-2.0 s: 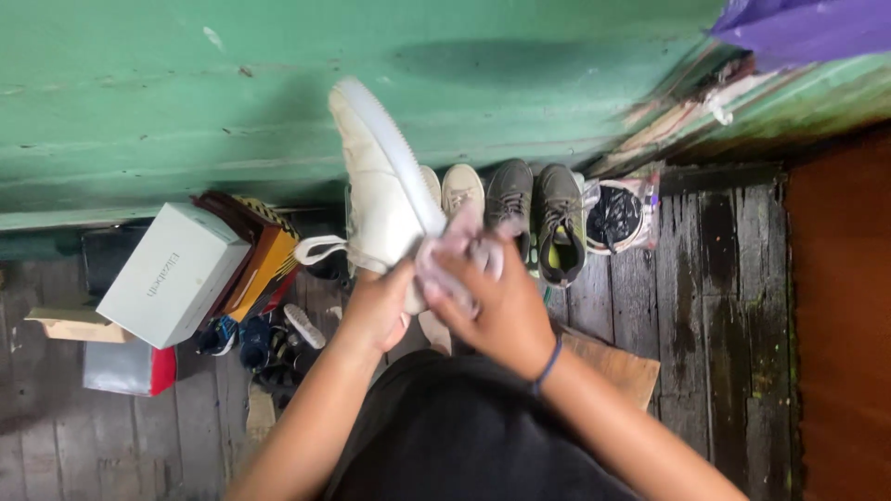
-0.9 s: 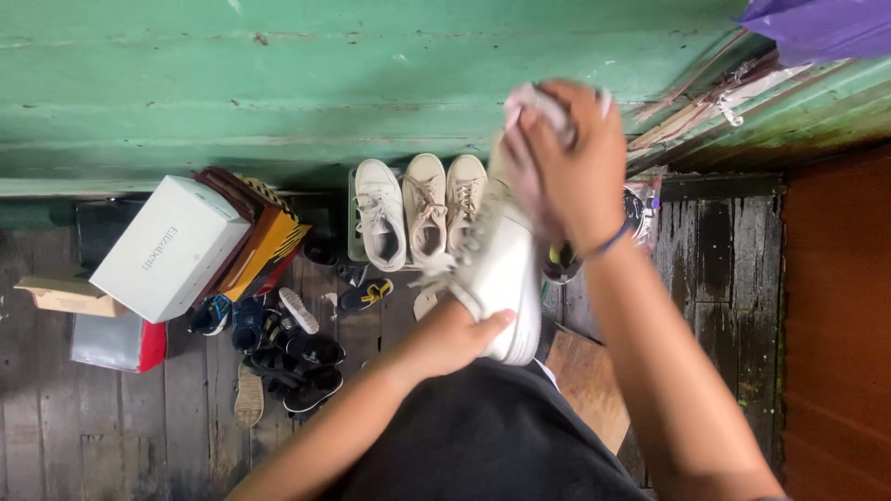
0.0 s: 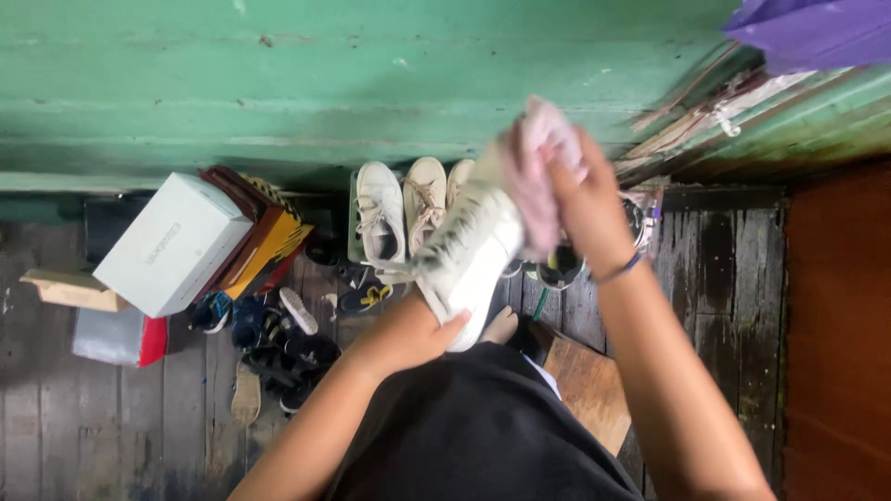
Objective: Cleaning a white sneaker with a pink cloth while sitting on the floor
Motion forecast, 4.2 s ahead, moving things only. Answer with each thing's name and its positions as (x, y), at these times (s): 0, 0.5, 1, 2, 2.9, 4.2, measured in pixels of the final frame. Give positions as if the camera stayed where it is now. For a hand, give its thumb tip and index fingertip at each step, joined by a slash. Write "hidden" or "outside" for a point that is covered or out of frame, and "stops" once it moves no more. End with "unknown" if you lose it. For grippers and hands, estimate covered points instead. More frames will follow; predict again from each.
white sneaker: (473, 248) (498, 267) (451, 236) (411, 229) (442, 259) (423, 234)
pink cloth: (537, 167) (559, 207) (548, 219) (485, 187) (470, 199) (482, 228)
left hand: (469, 317)/(477, 274) (462, 312)/(480, 275) (443, 301)/(445, 279) (429, 232)/(421, 220) (467, 277)/(452, 264) (447, 262)/(436, 240)
right hand: (545, 151)/(542, 131) (542, 201)/(531, 182) (536, 256)/(538, 211) (470, 203)/(505, 166) (452, 214)/(459, 158) (462, 233)/(455, 195)

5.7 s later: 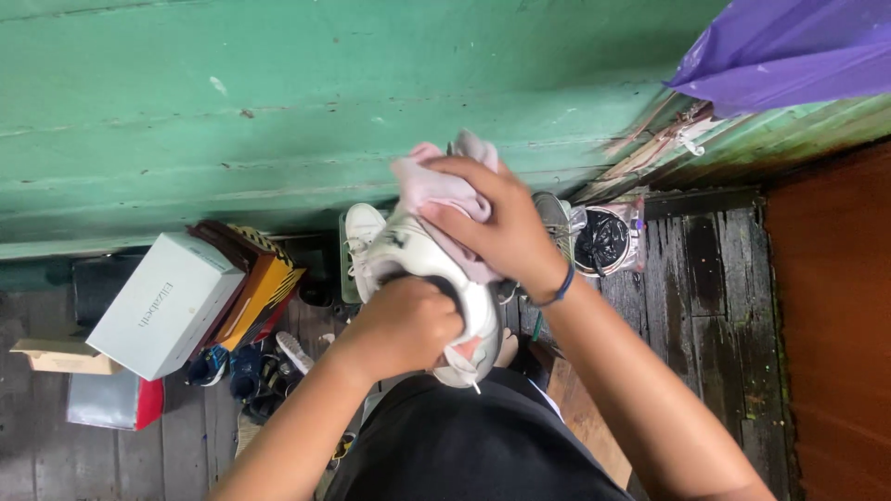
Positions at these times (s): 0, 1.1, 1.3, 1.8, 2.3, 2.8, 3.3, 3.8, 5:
white sneaker: (439, 278) (434, 279) (410, 270) (423, 269) (412, 267) (415, 212) (430, 222) (384, 239) (426, 302)
pink cloth: (445, 195) (449, 216) (429, 213) (448, 217) (462, 260) (472, 252) (458, 242) (423, 272) (419, 177)
left hand: (448, 341)/(440, 331) (456, 286)/(452, 305) (426, 269)/(428, 273) (440, 279)/(445, 262) (453, 339)/(451, 342) (436, 254)/(467, 259) (412, 266)/(438, 259) (376, 259)/(383, 235) (443, 331)/(446, 302)
right hand: (429, 217)/(435, 170) (435, 225)/(456, 205) (416, 238)/(427, 191) (439, 236)/(457, 206) (442, 291)/(470, 262) (449, 283)/(477, 233) (441, 244)/(465, 206) (413, 295)/(403, 255) (408, 199)/(421, 157)

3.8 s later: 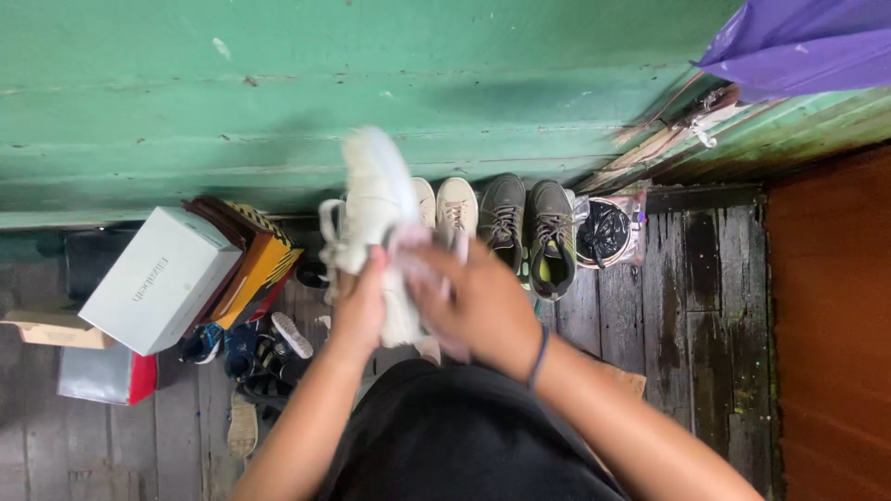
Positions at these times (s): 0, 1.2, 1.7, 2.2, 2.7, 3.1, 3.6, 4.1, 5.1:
white sneaker: (383, 230) (427, 295) (406, 296) (444, 249) (421, 286) (425, 291) (409, 299) (420, 267) (418, 267)
pink cloth: (425, 264) (421, 167) (471, 161) (522, 159) (434, 240) (440, 240) (403, 266) (387, 325) (397, 314)
left hand: (375, 250)/(382, 226) (443, 325)/(446, 295) (370, 313)/(396, 270) (378, 272)/(407, 266) (394, 257)/(421, 252) (397, 266)/(427, 261) (390, 265)/(412, 256) (397, 284)/(409, 275) (399, 315)/(404, 307)
right hand: (414, 288)/(404, 247) (409, 189)/(423, 145) (452, 141)/(425, 155) (513, 152)/(506, 149) (414, 255)/(423, 232) (421, 244)/(421, 206) (388, 271)/(384, 232) (382, 354)/(356, 323) (386, 344)/(373, 311)

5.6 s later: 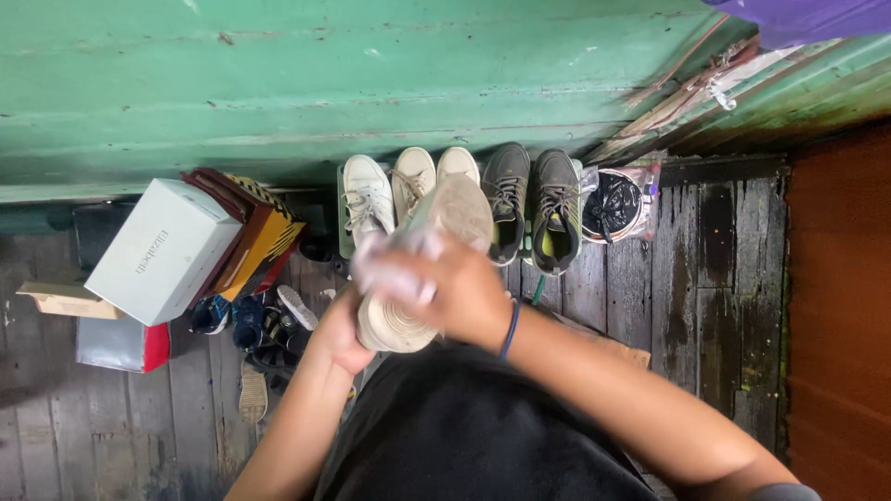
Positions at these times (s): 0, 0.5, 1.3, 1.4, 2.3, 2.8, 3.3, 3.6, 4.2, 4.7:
white sneaker: (432, 257) (435, 275) (432, 279) (426, 275) (408, 231) (432, 233) (429, 212) (418, 213) (428, 237) (433, 271)
pink cloth: (394, 271) (463, 185) (478, 158) (430, 235) (435, 223) (578, 168) (496, 183) (440, 221) (398, 339) (493, 150)
left hand: (369, 278)/(398, 274) (379, 288)/(411, 279) (372, 295)/(399, 267) (368, 289)/(399, 263) (346, 266)/(377, 250) (358, 266)/(402, 245) (362, 250)/(411, 226) (360, 247)/(392, 231) (361, 277)/(390, 260) (377, 302)/(405, 264)
right hand: (384, 298)/(370, 260) (449, 180)/(463, 161) (469, 167)/(468, 137) (408, 255)/(401, 221) (430, 239)/(441, 196) (614, 108)/(581, 113) (489, 200)/(514, 177) (420, 245)/(453, 210) (403, 352)/(404, 305) (483, 162)/(502, 152)

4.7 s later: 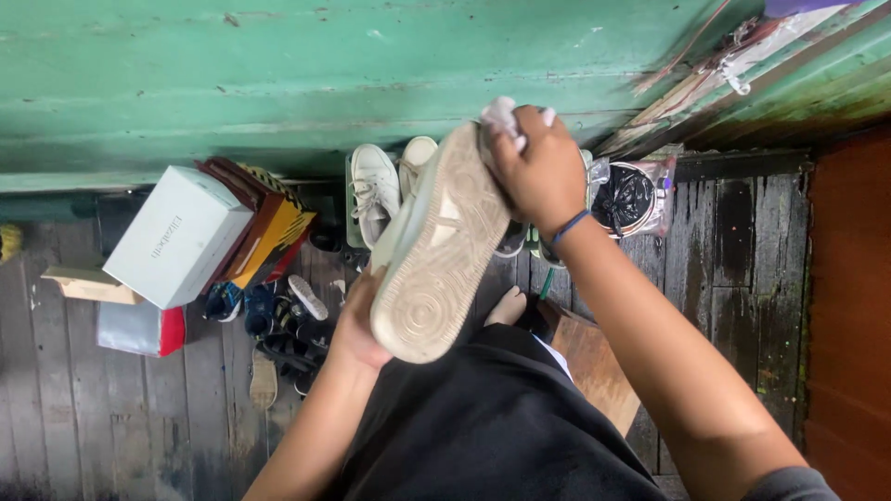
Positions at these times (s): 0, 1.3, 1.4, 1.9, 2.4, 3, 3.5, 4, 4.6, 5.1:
white sneaker: (443, 244) (462, 304) (460, 318) (420, 265) (343, 178) (344, 189) (341, 191) (336, 190) (291, 213) (309, 210)
pink cloth: (505, 122) (474, 253) (456, 269) (546, 245) (539, 235) (566, 247) (475, 255) (475, 255) (423, 255) (419, 257)
beige sneaker: (416, 167) (416, 167) (416, 167) (416, 167) (416, 167) (416, 167) (416, 167) (431, 185) (435, 176) (435, 176)
gray and green running shoe: (511, 237) (511, 237) (511, 237) (511, 237) (490, 146) (525, 170) (530, 182) stops
gray and green running shoe: (567, 177) (567, 177) (567, 177) (549, 164) (556, 167) (580, 178) (577, 186) stops
left hand: (386, 272)/(414, 238) (475, 315)/(471, 296) (470, 311)/(471, 299) (436, 314)/(418, 305) (375, 227)/(366, 203) (374, 242)/(367, 226) (371, 242)/(363, 225) (369, 239)/(361, 227) (328, 259)/(317, 256) (340, 257)/(332, 252)
right hand: (495, 133)/(515, 124) (472, 240)/(471, 232) (455, 255)/(452, 249) (559, 219)/(562, 220) (523, 205)/(555, 215) (545, 214)/(575, 221) (439, 224)/(457, 230) (449, 223)/(460, 229) (382, 234)/(407, 205) (411, 224)/(415, 220)

